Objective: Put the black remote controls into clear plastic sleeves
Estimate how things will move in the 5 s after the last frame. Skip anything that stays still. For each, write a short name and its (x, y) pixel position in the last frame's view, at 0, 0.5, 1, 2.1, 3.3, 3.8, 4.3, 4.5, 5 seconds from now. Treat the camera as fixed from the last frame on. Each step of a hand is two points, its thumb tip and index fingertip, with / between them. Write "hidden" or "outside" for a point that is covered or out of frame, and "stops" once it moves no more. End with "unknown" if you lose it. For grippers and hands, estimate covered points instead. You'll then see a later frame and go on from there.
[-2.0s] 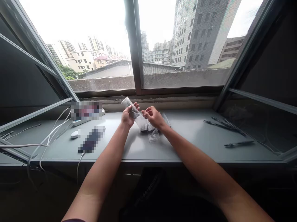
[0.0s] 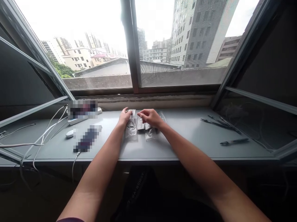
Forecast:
black remote control: (162, 118) (162, 118) (162, 118) (159, 110) (139, 117) (140, 115) (143, 117) (144, 118) (146, 120)
clear plastic sleeve: (162, 118) (162, 118) (162, 118) (160, 109) (139, 116) (139, 113) (136, 111) (134, 109) (130, 107)
right hand: (138, 114)/(138, 117) (154, 102)/(153, 106) (161, 100)/(159, 104) (158, 106)/(162, 109) (139, 121)/(141, 120) stops

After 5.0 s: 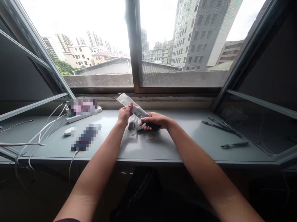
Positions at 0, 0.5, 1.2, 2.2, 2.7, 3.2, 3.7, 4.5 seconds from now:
black remote control: (148, 120) (152, 112) (148, 122) (153, 113) (155, 111) (153, 109) (152, 109) (149, 108)
clear plastic sleeve: (132, 106) (130, 109) (128, 114) (124, 121) (117, 126) stops
left hand: (133, 102)/(134, 105) (125, 105)/(126, 106) (121, 107)/(125, 104) (122, 117)/(121, 114) (129, 111)/(126, 109) (135, 108)/(135, 107) (133, 109)/(133, 108) (136, 110)/(137, 109)
right hand: (141, 120)/(143, 120) (145, 110)/(143, 108) (141, 125)/(138, 125) (152, 105)/(145, 109) (155, 105)/(148, 105) (154, 105)/(148, 106) (154, 104)/(148, 106) (150, 107)/(146, 107)

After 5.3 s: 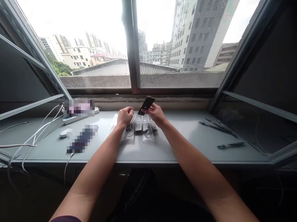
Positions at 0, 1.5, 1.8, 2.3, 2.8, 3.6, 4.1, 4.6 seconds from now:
black remote control: (146, 106) (160, 125) (161, 127) (161, 127) hidden hidden hidden hidden
black remote control: (153, 125) (153, 125) (154, 124) (153, 116) (144, 117) (139, 117) (142, 118) (143, 119)
clear plastic sleeve: (154, 126) (154, 126) (155, 125) (153, 116) (144, 116) (139, 117) (139, 115) (137, 112)
left hand: (132, 110)/(135, 110) (131, 112)/(128, 114) (130, 113)/(126, 115) (129, 111)/(126, 111) (140, 108)/(138, 110) (132, 103)/(131, 106) (135, 104)/(136, 108) (136, 105)/(137, 109)
right hand: (142, 110)/(144, 106) (150, 118)/(154, 120) (152, 119)/(153, 120) (153, 110)/(154, 113) (142, 107)/(146, 111) (138, 120)/(139, 123) (137, 120)/(140, 120) (138, 119)/(140, 120)

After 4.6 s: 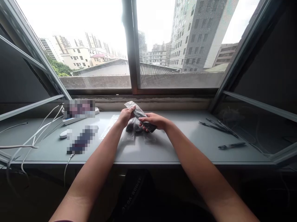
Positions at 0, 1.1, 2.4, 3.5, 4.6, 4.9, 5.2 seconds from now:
black remote control: (144, 120) (149, 123) (154, 122) (151, 127) (151, 124) (151, 124) (154, 119)
clear plastic sleeve: (138, 112) (138, 108) (122, 107) (129, 114) (133, 111) (133, 109) (127, 106)
left hand: (136, 105)/(137, 109) (139, 107)/(140, 113) (124, 104)/(122, 107) (125, 106)/(125, 105) (129, 107)/(129, 108) (129, 109)/(127, 107) (125, 107)/(123, 103)
right hand: (138, 120)/(140, 120) (138, 118)/(140, 119) (144, 109)/(144, 114) (137, 122)/(135, 125) (138, 117)/(138, 119) (138, 117)/(138, 119) (145, 106)/(143, 112)

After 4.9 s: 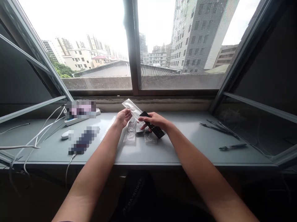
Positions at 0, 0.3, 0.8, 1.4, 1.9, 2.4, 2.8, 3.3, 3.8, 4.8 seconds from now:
black remote control: (152, 125) (155, 120) (153, 126) (151, 127) (152, 124) (152, 124) (154, 122) (149, 113) (150, 113) (148, 111)
clear plastic sleeve: (134, 110) (128, 107) (128, 115) (134, 116) (112, 123) (112, 129) stops
left hand: (130, 110)/(128, 108) (126, 109)/(124, 104) (133, 106)/(130, 100) (133, 109)/(133, 108) (115, 118)/(115, 115) (126, 118)/(118, 114) (153, 107)/(154, 108) (135, 101)/(138, 102) (129, 105)/(133, 107) (135, 107)/(138, 110)
right hand: (139, 118)/(139, 120) (146, 107)/(144, 113) (140, 118)/(136, 121) (139, 120)/(135, 120) (140, 116)/(137, 117) (142, 113)/(139, 117) (151, 103)/(146, 112) (150, 107)/(143, 110) (151, 107)/(145, 109) (149, 107)/(146, 108)

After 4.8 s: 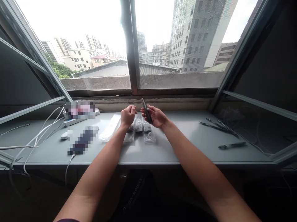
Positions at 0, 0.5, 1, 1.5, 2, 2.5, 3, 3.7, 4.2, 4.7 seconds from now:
black remote control: (147, 110) (145, 111) (145, 110) (141, 111) (139, 110) (145, 113) (144, 113) (142, 110) (141, 109) (156, 116)
left hand: (134, 107)/(137, 109) (134, 107)/(137, 109) (134, 107)/(138, 110) (134, 107)/(137, 110) (134, 107)/(137, 111) (134, 107)/(138, 110) (134, 107)/(137, 109) (133, 107)/(137, 110) (128, 105)/(133, 107) (129, 106)/(133, 108)
right hand: (148, 106)/(144, 107) (148, 109)/(142, 109) (147, 108)/(143, 110) (141, 116)/(142, 111) (140, 114)/(141, 110) (147, 110)/(143, 111) (145, 109)/(143, 111) (141, 114)/(142, 109) (139, 113)/(140, 109) (152, 113)/(153, 109)

